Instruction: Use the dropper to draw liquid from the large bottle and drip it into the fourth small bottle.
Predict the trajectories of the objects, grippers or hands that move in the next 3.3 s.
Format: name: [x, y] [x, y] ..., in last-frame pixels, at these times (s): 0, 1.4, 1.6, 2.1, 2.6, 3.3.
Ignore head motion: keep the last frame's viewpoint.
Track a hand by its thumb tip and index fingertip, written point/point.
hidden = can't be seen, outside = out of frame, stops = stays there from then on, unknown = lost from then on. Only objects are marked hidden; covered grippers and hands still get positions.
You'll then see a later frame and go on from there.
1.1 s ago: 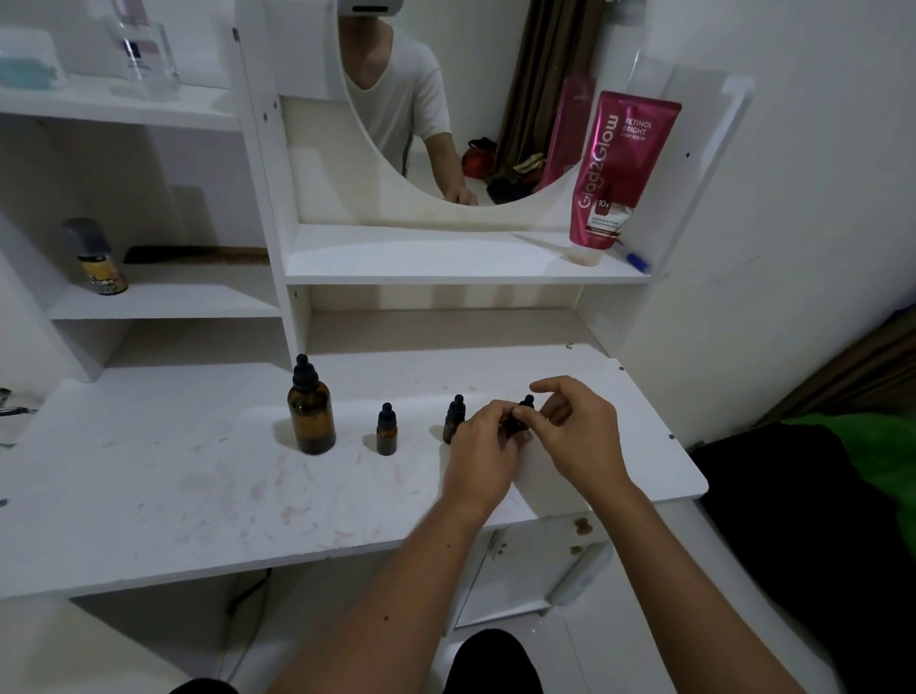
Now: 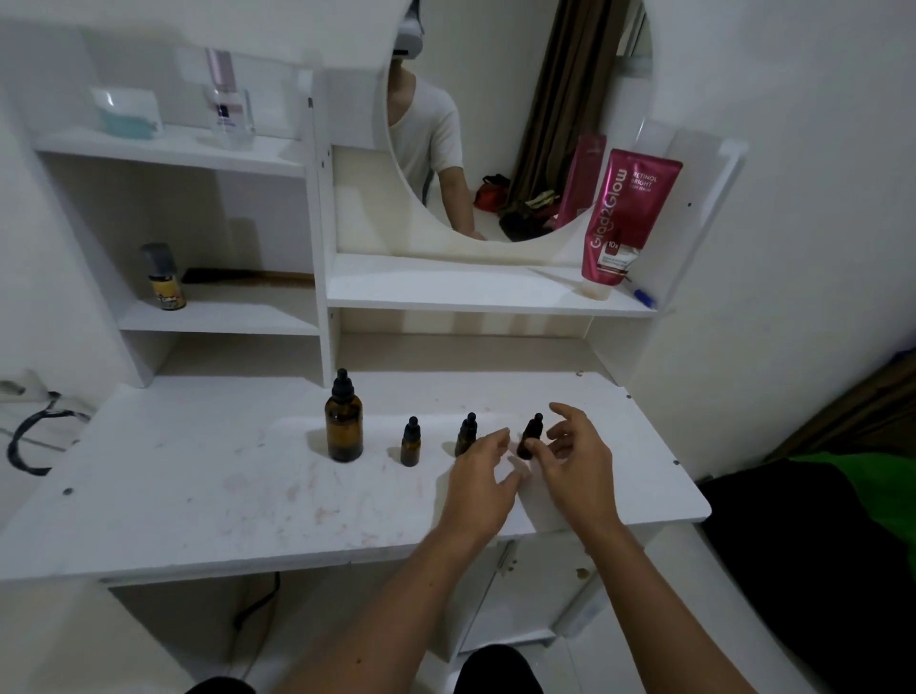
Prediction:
left hand: [523, 467]/[506, 429] [353, 440]/[340, 412] stops
right hand: [529, 443]/[548, 409] [333, 389]/[344, 368] [320, 384]/[346, 373] [335, 380]/[344, 358] [340, 394]/[336, 366] [341, 391]/[340, 368]

